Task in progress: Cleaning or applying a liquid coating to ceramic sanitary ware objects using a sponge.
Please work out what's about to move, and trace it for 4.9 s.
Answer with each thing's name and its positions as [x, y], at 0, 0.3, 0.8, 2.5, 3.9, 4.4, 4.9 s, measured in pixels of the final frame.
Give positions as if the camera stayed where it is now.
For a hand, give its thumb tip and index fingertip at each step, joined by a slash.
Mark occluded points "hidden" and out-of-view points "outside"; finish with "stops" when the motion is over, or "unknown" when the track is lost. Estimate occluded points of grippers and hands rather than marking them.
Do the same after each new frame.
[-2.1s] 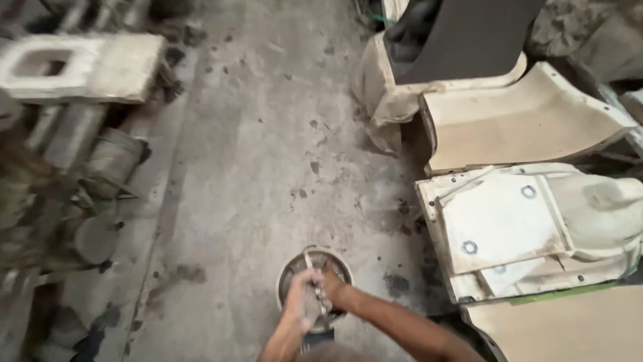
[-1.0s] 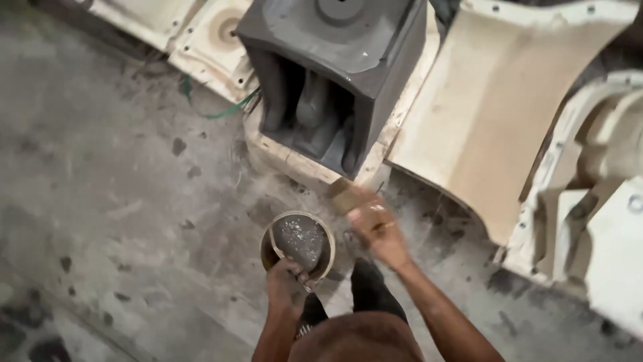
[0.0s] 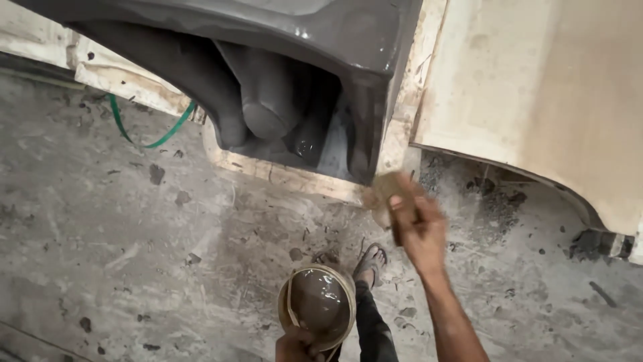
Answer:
small cream plastic bucket: [319, 304] [321, 293] [312, 294] [200, 272] [188, 247] [164, 268] [176, 278]
brown rectangular sponge: [392, 196] [393, 64] [369, 183] [295, 201] [187, 250] [203, 256] [236, 268]
right hand: [398, 205]/[396, 208] [385, 130]/[386, 125] [374, 205]/[368, 192] [283, 210]/[292, 197] [190, 263]/[226, 232] [186, 264]/[194, 239] [197, 281]/[204, 276]

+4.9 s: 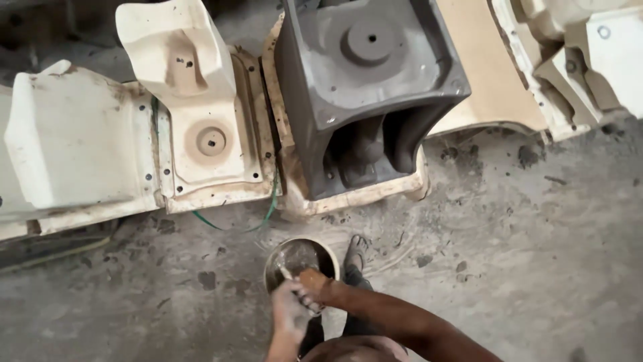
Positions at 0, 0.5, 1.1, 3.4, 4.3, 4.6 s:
small cream plastic bucket: [302, 271] [321, 272] [312, 258] [343, 287] [329, 224] [329, 211]
brown rectangular sponge: [356, 211] [416, 157] [454, 110] hidden hidden [332, 188]
left hand: [295, 283]/[297, 282] [303, 280]/[305, 280] [301, 267]/[302, 269] [371, 300]/[357, 268] [341, 216]/[341, 224] [332, 211]/[330, 215]
right hand: [301, 293]/[303, 290] [413, 176]/[411, 145] [465, 128]/[444, 117] unknown

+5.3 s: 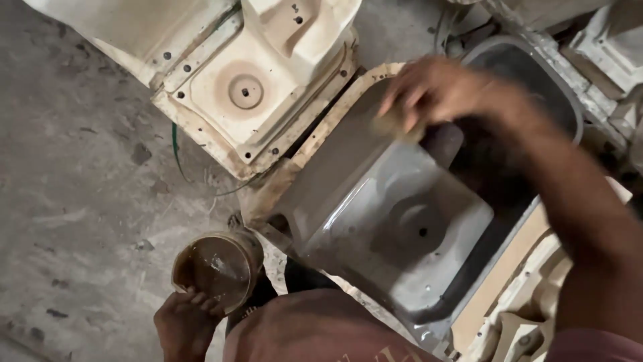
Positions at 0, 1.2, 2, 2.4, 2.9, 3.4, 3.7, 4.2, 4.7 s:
small cream plastic bucket: [217, 270] [242, 241] [230, 254] [231, 257] [240, 248] [243, 243] [241, 234] [212, 227] [215, 268]
brown rectangular sponge: [399, 119] [481, 264] [388, 320] [334, 271] [468, 175] [546, 120] [517, 183] [349, 313] hidden
left hand: [189, 293]/[193, 292] [219, 247]/[219, 246] [209, 256]/[209, 255] [211, 262]/[206, 263] [215, 261]/[216, 266] [214, 254]/[220, 254] [210, 241]/[214, 242] [202, 230]/[200, 229] [211, 269]/[211, 264]
right hand: [411, 127]/[409, 129] [481, 281]/[485, 263] [439, 320]/[386, 280] [366, 301]/[336, 300] unknown

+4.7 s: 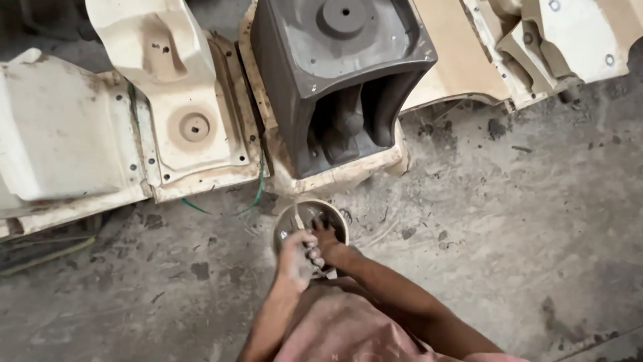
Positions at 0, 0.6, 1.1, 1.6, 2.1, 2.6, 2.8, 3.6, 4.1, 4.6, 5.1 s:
small cream plastic bucket: [310, 234] [308, 223] [291, 249] [309, 244] [315, 232] [322, 231] [326, 230] [323, 225] [322, 226] [317, 227] [319, 233]
brown rectangular sponge: hidden hidden [396, 126] [380, 88] [376, 80] [389, 97] [391, 104] [368, 121] [376, 123] [403, 150] [392, 125]
left hand: [308, 237]/[306, 236] [305, 230]/[304, 232] [275, 255]/[274, 258] [293, 258]/[293, 257] [303, 252]/[301, 250] [310, 252]/[309, 250] [313, 251]/[313, 247] [311, 248]/[310, 248] [313, 249]/[311, 247] [309, 248]/[308, 245] [308, 256]/[309, 256]
right hand: [302, 247]/[304, 231] [299, 232]/[302, 240] [403, 124]/[410, 116] [381, 102]/[385, 91] [389, 101]/[382, 92] [397, 109]/[393, 104] [399, 112]/[396, 110] [375, 128]/[371, 123] [381, 130]/[381, 127] [414, 139]/[405, 138] [393, 117]/[397, 110]

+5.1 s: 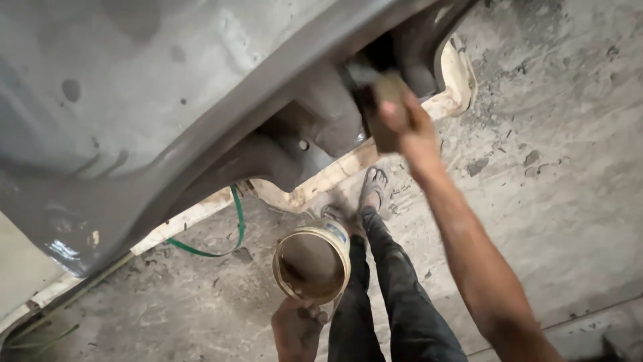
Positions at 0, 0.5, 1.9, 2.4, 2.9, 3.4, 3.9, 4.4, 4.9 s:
small cream plastic bucket: [311, 263] [317, 261] [290, 265] stops
brown rectangular sponge: [387, 111] [364, 152] [402, 194] [402, 191] [402, 188] [364, 193] [374, 167] [382, 144] [375, 134]
left hand: [299, 300]/[301, 298] [302, 298]/[303, 295] [287, 299]/[284, 291] [283, 303]/[282, 294] [290, 302]/[289, 294] [283, 305]/[284, 296] [290, 305]/[289, 297] stops
right hand: [385, 103]/[395, 78] [374, 147]/[363, 134] [430, 180]/[397, 163] [340, 88]/[340, 72] [407, 180]/[400, 169] [396, 190]/[365, 183] [331, 83]/[329, 70] [382, 158]/[367, 144] [376, 154]/[359, 137]

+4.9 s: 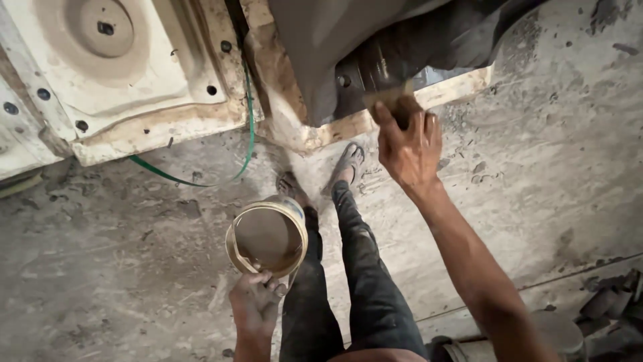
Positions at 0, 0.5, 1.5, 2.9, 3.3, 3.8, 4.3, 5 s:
brown rectangular sponge: [394, 104] [384, 81] [364, 160] [364, 139] outside outside outside outside
left hand: [258, 275]/[258, 270] [262, 270]/[260, 260] [263, 268]/[260, 257] [250, 254]/[248, 252] [249, 264]/[245, 262] [256, 258]/[252, 251] [263, 261]/[256, 249] [253, 254]/[251, 249]
right hand: [388, 125]/[377, 103] [385, 113]/[380, 87] [366, 173]/[373, 143] [368, 161]/[365, 145] outside [392, 43]/[390, 15] outside [417, 9]/outside

